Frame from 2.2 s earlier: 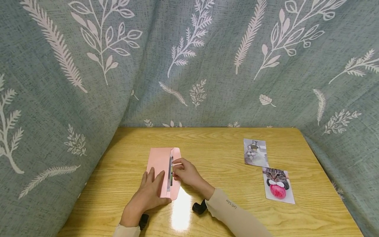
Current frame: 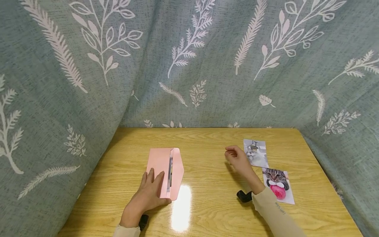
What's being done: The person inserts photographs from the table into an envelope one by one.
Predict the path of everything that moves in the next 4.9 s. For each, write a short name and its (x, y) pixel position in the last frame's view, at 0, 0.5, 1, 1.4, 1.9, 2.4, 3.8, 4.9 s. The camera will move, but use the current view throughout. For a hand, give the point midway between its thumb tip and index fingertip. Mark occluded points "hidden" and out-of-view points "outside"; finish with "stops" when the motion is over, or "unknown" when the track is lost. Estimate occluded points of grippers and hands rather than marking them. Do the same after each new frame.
gray and white cat photograph: (256, 153) (256, 153) (256, 153) (255, 154) (254, 155) (247, 154) (206, 157) (186, 162)
right hand: (220, 151) (246, 142) (257, 141) (255, 144) (258, 144) (252, 142) (212, 144) (192, 148)

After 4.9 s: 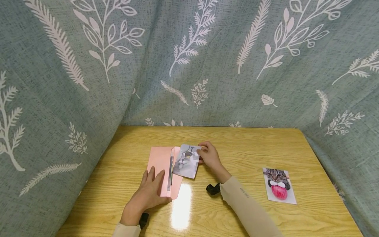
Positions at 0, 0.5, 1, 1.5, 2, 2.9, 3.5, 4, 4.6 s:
gray and white cat photograph: (187, 161) (184, 164) (181, 167) (179, 168) (177, 170) (177, 172) stops
right hand: (193, 147) (188, 149) (184, 151) (180, 153) (176, 154) (179, 158) (179, 166) (176, 165) (172, 165)

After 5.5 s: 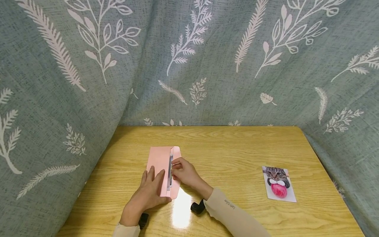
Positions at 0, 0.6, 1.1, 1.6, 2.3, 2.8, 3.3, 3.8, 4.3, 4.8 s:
right hand: (166, 166) (168, 167) (185, 160) (203, 157) (220, 159) (237, 159) (250, 159) (265, 161) (275, 166) (278, 169)

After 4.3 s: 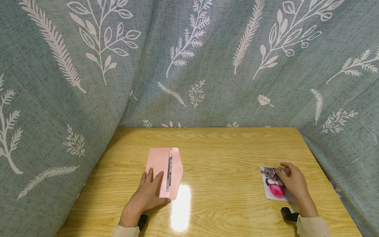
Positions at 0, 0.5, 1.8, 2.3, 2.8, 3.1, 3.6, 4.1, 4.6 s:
photograph of tabby cat with pink ball: (276, 184) (276, 184) (275, 186) (266, 185) (249, 179) (238, 177) (220, 167) (202, 162) (193, 162)
right hand: (273, 167) (276, 169) (279, 171) (269, 169) (252, 163) (243, 161) (225, 153) (207, 148) (198, 148)

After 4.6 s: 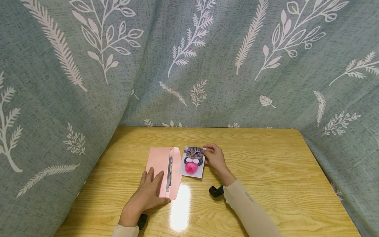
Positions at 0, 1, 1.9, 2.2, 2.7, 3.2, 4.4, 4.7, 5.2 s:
photograph of tabby cat with pink ball: (193, 162) (180, 170) (176, 172) (175, 173) (175, 174) (175, 174) (173, 174) stops
right hand: (198, 148) (183, 155) (175, 158) (173, 158) (177, 162) (176, 170) (170, 170) (169, 169) (167, 169)

